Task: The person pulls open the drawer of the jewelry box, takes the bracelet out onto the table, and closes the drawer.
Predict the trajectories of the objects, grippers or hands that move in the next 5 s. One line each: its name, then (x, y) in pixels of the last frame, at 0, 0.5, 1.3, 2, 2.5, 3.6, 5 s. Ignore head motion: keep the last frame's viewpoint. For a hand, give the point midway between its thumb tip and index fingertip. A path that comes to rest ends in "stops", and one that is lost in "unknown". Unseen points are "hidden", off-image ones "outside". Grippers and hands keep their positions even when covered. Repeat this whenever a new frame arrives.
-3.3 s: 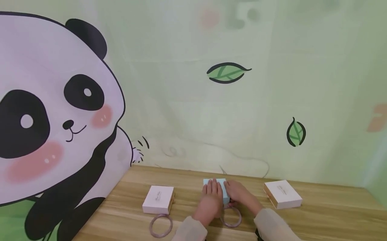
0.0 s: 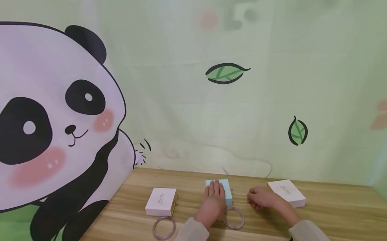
white jewelry box: (288, 193) (288, 193) (288, 193) (288, 194) (289, 201) (285, 193) hidden
left hand: (217, 192) (232, 181) (265, 193) (273, 189) (269, 195) (278, 190) unknown
right hand: (243, 193) (254, 188) (281, 189) (294, 193) stops

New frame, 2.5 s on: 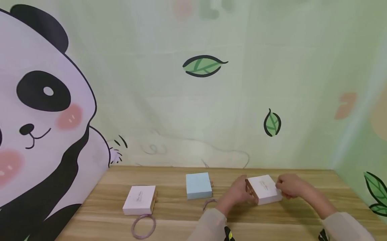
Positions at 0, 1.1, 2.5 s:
left hand: (247, 185) (254, 179) unknown

